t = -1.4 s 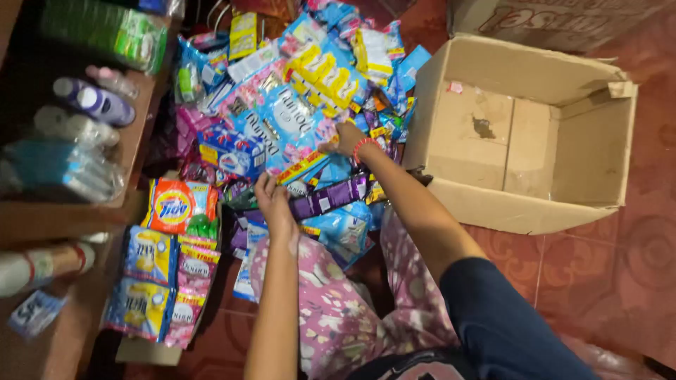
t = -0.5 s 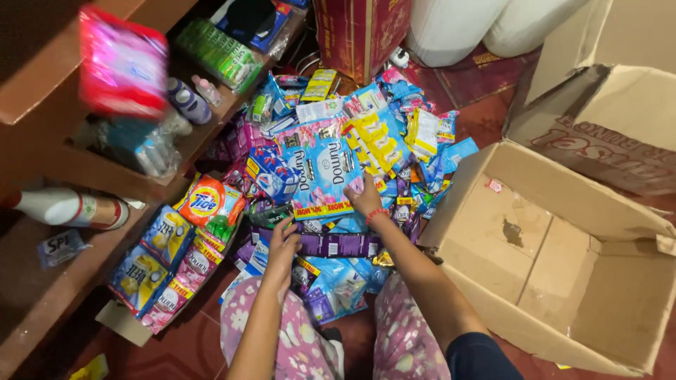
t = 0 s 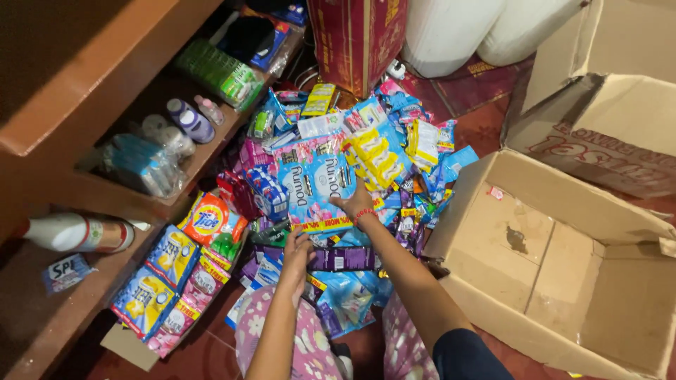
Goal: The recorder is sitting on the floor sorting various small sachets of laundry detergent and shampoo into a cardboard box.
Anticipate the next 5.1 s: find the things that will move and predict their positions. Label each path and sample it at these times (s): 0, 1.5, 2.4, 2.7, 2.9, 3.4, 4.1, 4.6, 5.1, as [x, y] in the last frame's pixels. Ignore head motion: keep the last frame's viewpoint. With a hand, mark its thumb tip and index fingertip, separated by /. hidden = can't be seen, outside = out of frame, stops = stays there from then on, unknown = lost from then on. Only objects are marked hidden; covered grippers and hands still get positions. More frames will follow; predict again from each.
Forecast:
wide blue Downy twin-sachet stack: [316, 185] [357, 196] [415, 246] [448, 249] [459, 261] [494, 266] [475, 211] stops
left hand: [307, 242]/[300, 227] [290, 190]/[325, 181] [393, 207]/[419, 215] [402, 215]/[409, 222] [418, 226]/[455, 251] [508, 253]/[484, 203] [493, 221]/[502, 203] [457, 215]/[468, 210] [375, 277]/[378, 267]
right hand: [330, 201]/[353, 178] [384, 205]/[381, 189] [468, 269]/[451, 251] [501, 284]/[492, 257] [514, 298]/[503, 264] [563, 270]/[555, 253] [501, 229]/[515, 206] [483, 239]/[485, 226] [452, 270]/[451, 257]

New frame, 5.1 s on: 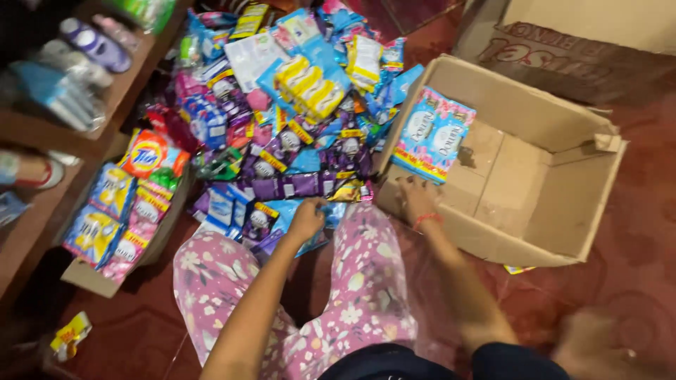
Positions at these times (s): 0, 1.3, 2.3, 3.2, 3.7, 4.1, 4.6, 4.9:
lavender sachet: hidden [267, 241] [252, 244] [221, 234] stops
left hand: [320, 211]/[324, 200] [334, 214]/[343, 206] [293, 244]/[290, 215] [284, 265]/[287, 244] [290, 261]/[289, 244] [295, 193]/[301, 186] [292, 173]/[295, 158] [274, 189]/[278, 183]
right hand: [398, 194]/[398, 180] [387, 194]/[382, 178] [387, 194]/[384, 178] [396, 196]/[390, 180] [406, 202]/[393, 183] [410, 197]/[406, 181] [406, 205]/[395, 186] [402, 206]/[397, 188]

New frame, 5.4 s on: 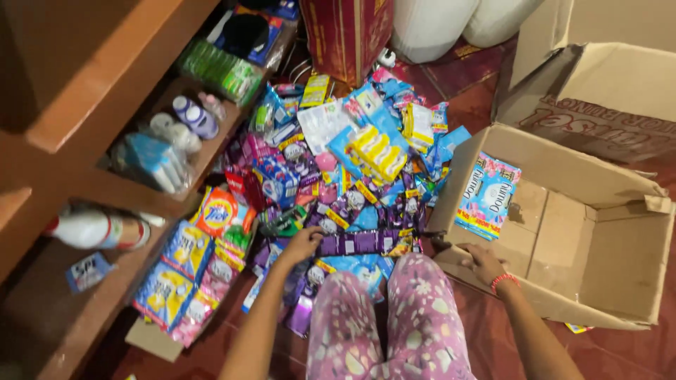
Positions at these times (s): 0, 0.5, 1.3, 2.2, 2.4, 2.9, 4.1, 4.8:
folded light-blue sachet strip: [346, 148] [338, 156] [337, 175] [368, 204] [385, 217] [519, 239] stops
left hand: [320, 239]/[323, 232] [329, 161]/[317, 146] [319, 161]/[312, 161] [374, 210]/[354, 176] [390, 212]/[373, 189] [480, 248]/[468, 221] [479, 252]/[478, 221] [432, 244]/[442, 233]
right hand: [461, 262]/[456, 246] [430, 213]/[435, 212] [356, 196]/[361, 167] [372, 216]/[363, 196] [409, 222]/[405, 197] [536, 258]/[541, 221] [522, 247]/[522, 237] [519, 250]/[516, 250]

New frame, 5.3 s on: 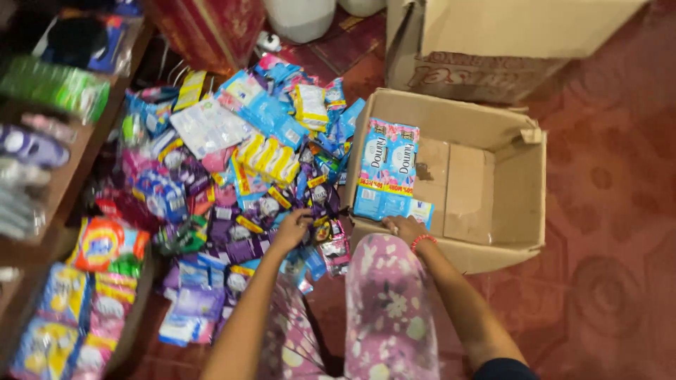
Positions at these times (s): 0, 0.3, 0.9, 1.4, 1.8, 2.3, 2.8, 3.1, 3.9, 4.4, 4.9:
folded light-blue sachet strip: [261, 110] [261, 110] [261, 110] [256, 115] [255, 116] [235, 127] [294, 184] [334, 182] [400, 207] [392, 208] [393, 202]
left hand: [304, 222]/[309, 211] [308, 214]/[313, 201] [284, 195]/[291, 181] [250, 193]/[253, 181] [244, 192]/[249, 181] [244, 158]/[238, 150] [275, 184]/[279, 170] [318, 189]/[320, 172] [413, 213]/[423, 201] [371, 196]/[386, 190] [374, 196]/[387, 176]
right hand: [385, 222]/[384, 222] [381, 220]/[381, 221] [327, 150]/[323, 144] [272, 146]/[276, 118] [272, 150]/[285, 117] [264, 159]/[271, 112] [339, 183]/[329, 174] [406, 157]/[379, 172] [451, 204]/[450, 191] [414, 215]/[413, 192] [414, 214]/[414, 188]

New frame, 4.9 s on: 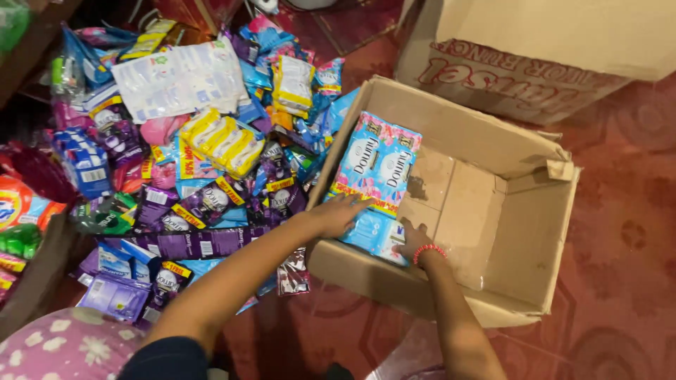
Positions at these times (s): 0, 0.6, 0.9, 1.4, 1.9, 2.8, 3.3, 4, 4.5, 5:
folded light-blue sachet strip: [372, 232] [374, 249] stops
shallow open cardboard box: [444, 201] [444, 201] [444, 201] [444, 201] [444, 201] [433, 218] [461, 207] [77, 375] outside outside
left hand: [347, 223]/[370, 201] [198, 204]/[205, 193] [154, 199]/[162, 183] [178, 199]/[185, 185] [295, 218]/[303, 206] [333, 206]/[323, 212] [282, 251]/[273, 249] outside outside outside
right hand: [396, 249]/[404, 216] [299, 220]/[295, 208] [181, 215]/[174, 206] [233, 201]/[228, 192] [391, 231]/[393, 219] [528, 264]/[537, 278] [602, 246]/[609, 252] [214, 287]/[241, 264] outside outside

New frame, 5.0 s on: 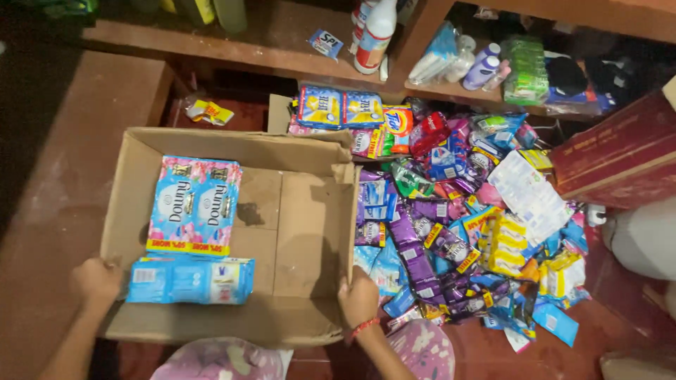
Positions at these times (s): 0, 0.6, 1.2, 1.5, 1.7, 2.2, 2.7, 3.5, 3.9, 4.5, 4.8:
shallow open cardboard box: [232, 234] [236, 243] [241, 241] [243, 232] [246, 231] [240, 214] [242, 223] [261, 205] [257, 211] [247, 216] [249, 214]
lavender sachet: [372, 194] [372, 194] [372, 194] [372, 194] [372, 194] [348, 183] hidden hidden hidden [388, 233] [388, 233]
blue and white Champion sachet strip: [378, 201] [378, 201] [378, 201] [378, 201] [378, 201] [366, 182] [393, 198] [407, 202] stops
dark purple Downy sachet strip: [412, 253] [412, 253] [412, 253] [412, 253] [412, 253] [412, 253] [431, 198] [433, 172] [433, 172] [483, 159] [463, 162]
left hand: [117, 256]/[103, 268] [122, 280]/[106, 298] [149, 269]/[130, 276] [289, 187]/[315, 173] [325, 181]/[346, 174] [325, 186]/[336, 177] [326, 178]/[334, 176] [375, 193]/[375, 161] [361, 211]/[353, 170] [354, 209]/[359, 178] [353, 209]/[358, 182]
right hand: [345, 276]/[349, 274] [339, 292]/[343, 288] [337, 286]/[344, 285] [342, 270]/[353, 284] [361, 242]/[365, 247] [316, 186]/[306, 179] [373, 200]/[374, 197] [356, 233]/[353, 216] [365, 220]/[363, 215] [497, 181]/[503, 173] [371, 223]/[361, 210]

